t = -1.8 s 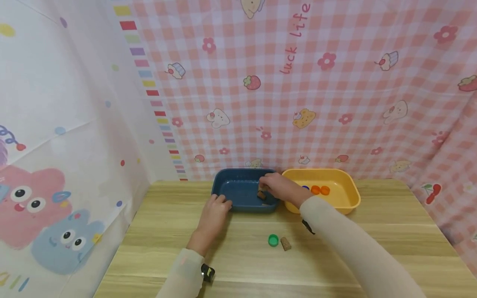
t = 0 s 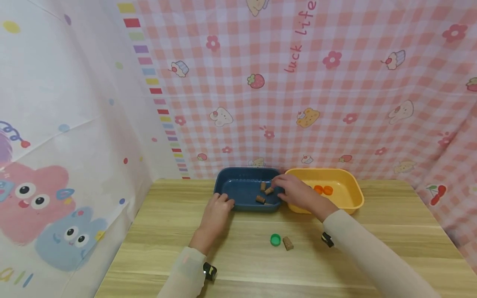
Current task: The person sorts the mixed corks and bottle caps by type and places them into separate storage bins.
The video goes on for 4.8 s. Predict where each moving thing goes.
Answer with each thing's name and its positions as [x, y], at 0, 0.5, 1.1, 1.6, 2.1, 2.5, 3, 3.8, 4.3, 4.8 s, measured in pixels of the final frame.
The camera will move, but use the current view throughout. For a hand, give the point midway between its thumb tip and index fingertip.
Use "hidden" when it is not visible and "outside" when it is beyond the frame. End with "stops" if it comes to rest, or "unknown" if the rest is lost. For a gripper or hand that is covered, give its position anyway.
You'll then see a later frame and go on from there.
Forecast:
brown cork: [288, 243] [288, 243] [288, 243] [288, 243] [288, 242] [287, 242] [287, 241] [287, 241] [289, 234] [289, 210]
right hand: [271, 191] [274, 200] [281, 225] [282, 240] [281, 240] [280, 240] [280, 240] [280, 240] [282, 232] [280, 210]

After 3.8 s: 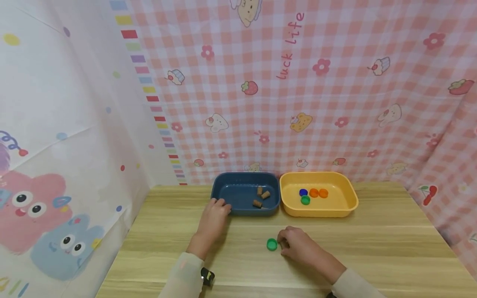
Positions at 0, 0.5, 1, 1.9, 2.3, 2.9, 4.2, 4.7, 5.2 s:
brown cork: [284, 244] [286, 237] [285, 213] [270, 194] [267, 192] [265, 195] [266, 203] stops
right hand: [277, 244] [279, 236] [277, 213] [263, 193] [261, 192] [259, 194] [263, 198] [265, 215] [266, 239]

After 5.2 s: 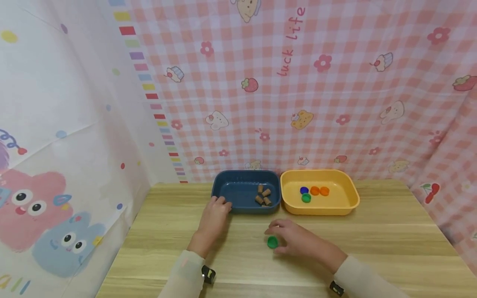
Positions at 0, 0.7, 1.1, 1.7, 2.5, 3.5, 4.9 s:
green bottle cap: [273, 242] [273, 242] [272, 242] [270, 243] [274, 242] [299, 202] [316, 197]
right hand: [267, 237] [266, 241] [267, 240] [267, 240] [269, 240] [291, 203] [308, 190]

